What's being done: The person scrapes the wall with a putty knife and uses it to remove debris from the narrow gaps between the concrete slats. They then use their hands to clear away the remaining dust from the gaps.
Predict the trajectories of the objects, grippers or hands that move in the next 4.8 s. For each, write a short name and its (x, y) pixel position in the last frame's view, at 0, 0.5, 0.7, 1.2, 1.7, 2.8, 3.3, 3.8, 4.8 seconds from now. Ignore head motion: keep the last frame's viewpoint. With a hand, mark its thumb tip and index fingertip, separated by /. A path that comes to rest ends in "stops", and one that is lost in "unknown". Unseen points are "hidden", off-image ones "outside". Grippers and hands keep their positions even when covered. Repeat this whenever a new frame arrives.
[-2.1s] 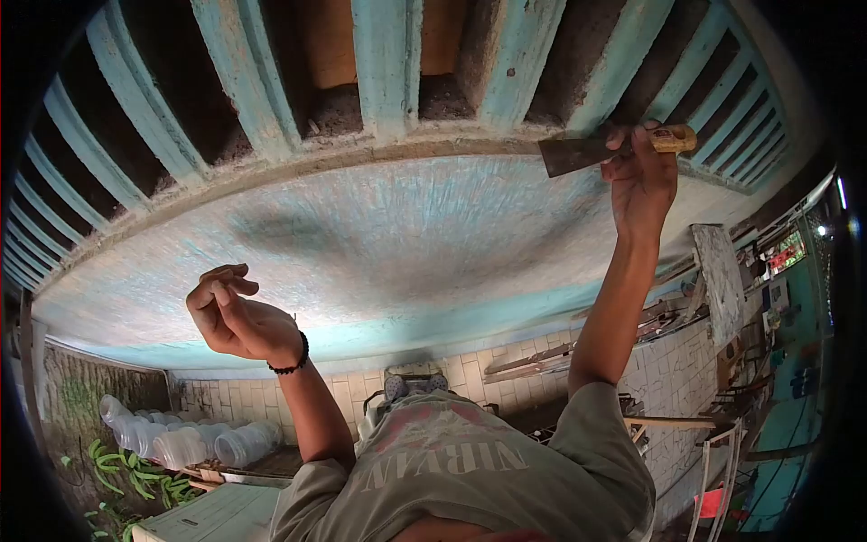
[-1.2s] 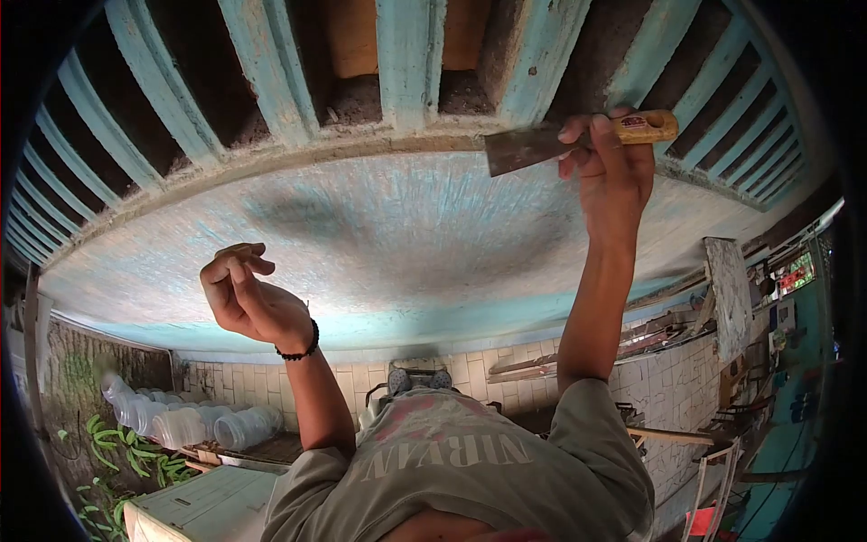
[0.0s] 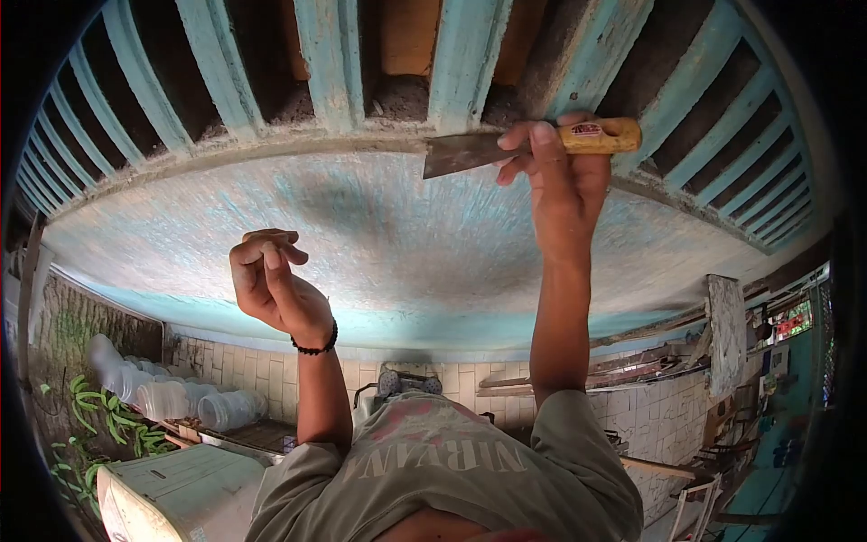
putty knife with yellow handle: (534, 144) (517, 139) (462, 132) (448, 118) (452, 129) (651, 191) (621, 168) (616, 164) (593, 166)
left hand: (268, 251)/(280, 247) (246, 275)/(257, 267) (243, 268)/(255, 260) (230, 262)/(244, 256) (240, 261)/(254, 253) (262, 265)/(276, 259) (270, 267)/(286, 264) (294, 261)/(309, 265) (296, 274)/(312, 275)
right hand: (545, 129)/(557, 114) (526, 127)/(542, 112) (468, 125)/(488, 107) (449, 104)/(469, 87) (456, 116)/(472, 100) (675, 185)/(690, 172) (636, 152)/(645, 145) (630, 149)/(638, 142) (604, 155)/(615, 146)

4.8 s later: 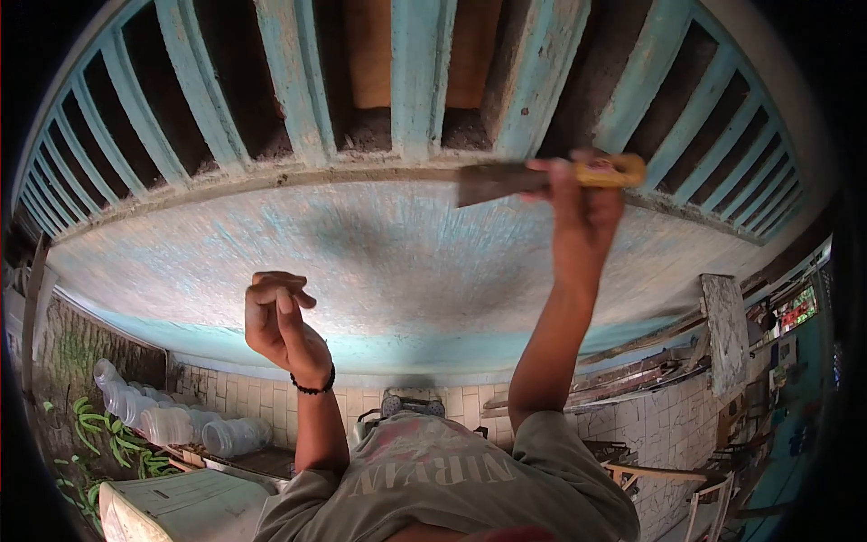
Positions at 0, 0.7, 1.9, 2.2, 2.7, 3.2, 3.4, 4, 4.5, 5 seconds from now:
putty knife with yellow handle: (550, 176) (531, 167) (472, 163) (432, 164) (434, 162) (406, 161) (410, 161) (354, 163) (321, 156) (288, 165)
left hand: (279, 293)/(294, 294) (288, 287)/(299, 290) (271, 287)/(286, 288) (266, 289)/(280, 289) (261, 294)/(274, 294) (252, 299)/(263, 296) (258, 292)/(269, 291) (248, 308)/(259, 305) (238, 314)/(250, 310) (238, 320)/(248, 315)
right hand: (559, 164)/(571, 154) (536, 151)/(545, 141) (481, 146)/(491, 133) (433, 152)/(441, 141) (436, 146)/(444, 136) (410, 142)/(423, 133) (405, 146)/(417, 133) (342, 148)/(364, 140) (298, 149)/(319, 136) (261, 162)/(280, 154)

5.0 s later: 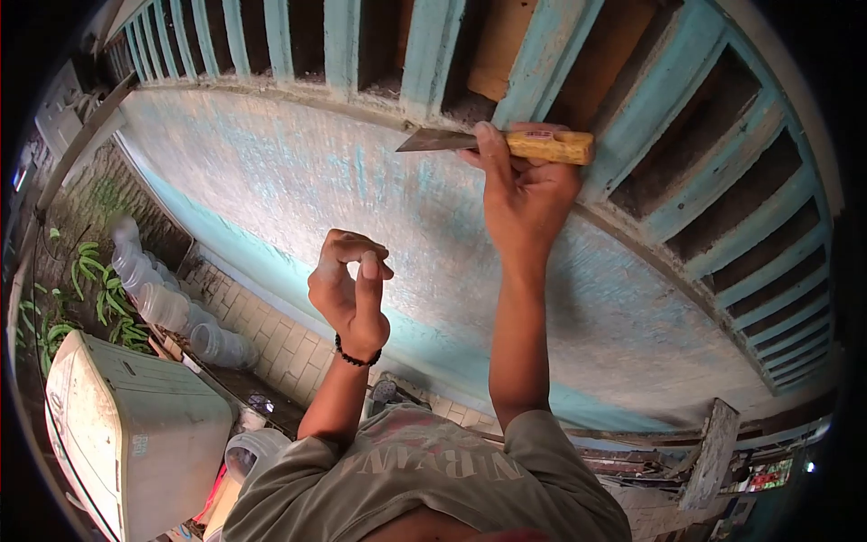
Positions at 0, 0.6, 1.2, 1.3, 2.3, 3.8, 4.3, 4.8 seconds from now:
putty knife with yellow handle: (496, 142) (352, 256) hidden hidden (558, 342) (694, 365) (684, 371) (680, 384)
left hand: (369, 257)/(376, 256) (304, 291)/(313, 290) (583, 348)/(611, 288) (635, 357)/(677, 299) (589, 316)/(620, 259) (414, 257)/(410, 246) (400, 248)/(387, 267) (421, 258)/(416, 265)
right hand: (472, 124)/(490, 127) (346, 259)/(353, 253) (462, 357)/(470, 348) (464, 358)/(474, 347) (540, 339)/(551, 329) (702, 386)/(722, 388) (687, 394)/(705, 399) (681, 408)/(695, 413)

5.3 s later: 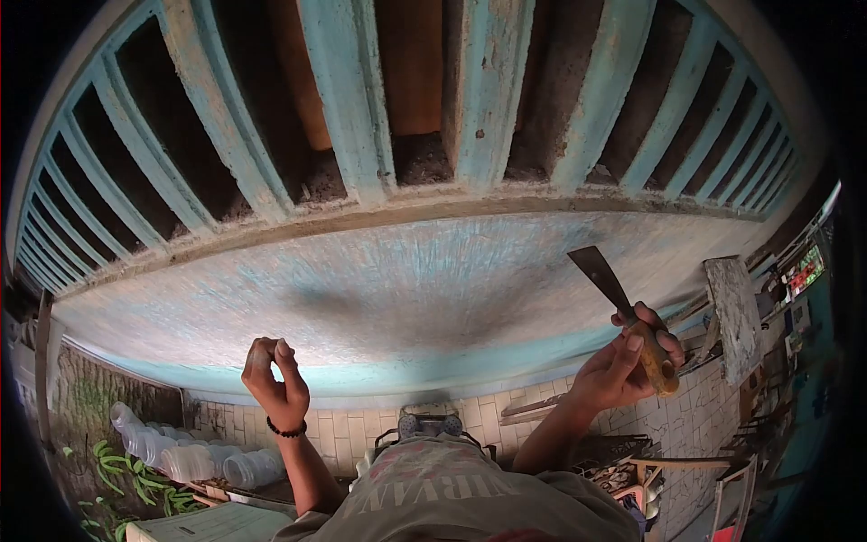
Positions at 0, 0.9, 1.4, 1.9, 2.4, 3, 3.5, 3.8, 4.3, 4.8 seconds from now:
putty knife with yellow handle: (629, 316) (580, 302) (544, 261) (544, 261) (550, 263) (542, 254) (532, 263) (561, 282) (547, 264) (499, 250)
left hand: (281, 340)/(286, 352) (311, 330)/(300, 323) (298, 344)/(291, 338) (306, 347)/(302, 341) (300, 352)/(298, 350) (307, 353)/(306, 354) (309, 359)/(310, 361) (315, 364)/(314, 365) (415, 373)/(407, 371) (569, 324)/(550, 290)
right hand: (637, 339)/(664, 334) (588, 349)/(622, 326) (518, 260)/(568, 248) (509, 267)/(560, 253) (525, 270)/(573, 255) (518, 257)/(564, 244) (519, 268)/(559, 255) (562, 342)/(597, 284) (537, 304)/(579, 313) (492, 285)/(509, 270)

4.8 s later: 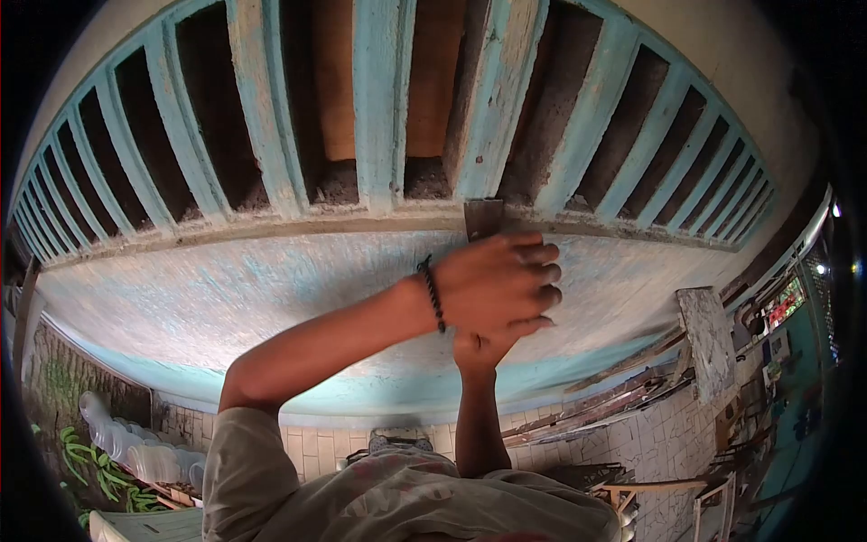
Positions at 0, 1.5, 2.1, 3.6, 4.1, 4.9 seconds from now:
putty knife with yellow handle: (486, 262) (495, 257) (499, 256) (501, 254) (500, 261) (495, 246)
left hand: (547, 326)/(530, 297) (543, 304)/(508, 280) (551, 296)/(506, 277) (554, 290)/(510, 275) (551, 294)/(509, 281) (549, 283)/(505, 267)

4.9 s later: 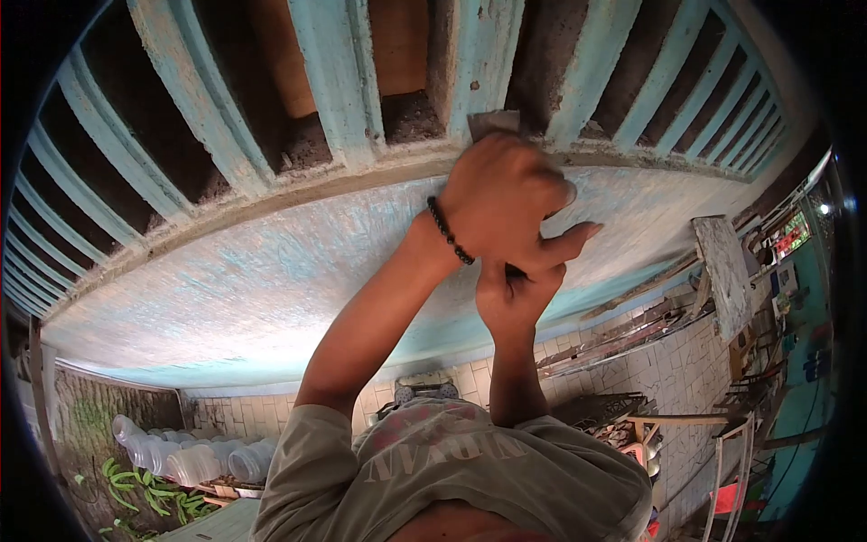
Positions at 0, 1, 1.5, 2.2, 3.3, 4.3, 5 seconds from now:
putty knife with yellow handle: (505, 188) (493, 203) (496, 190) (501, 189) (508, 187) (502, 178) (504, 169)
left hand: (574, 228)/(521, 213) (568, 236)/(511, 221) (574, 221)/(513, 212) (584, 223)/(521, 213) (584, 217)/(525, 209) (584, 207)/(520, 203) (589, 203)/(525, 195)
right hand: (492, 234)/(492, 231) (482, 241)/(483, 238) (481, 233)/(484, 226) (487, 231)/(487, 220) (492, 230)/(492, 227) (484, 226)/(480, 220) (489, 217)/(490, 208)

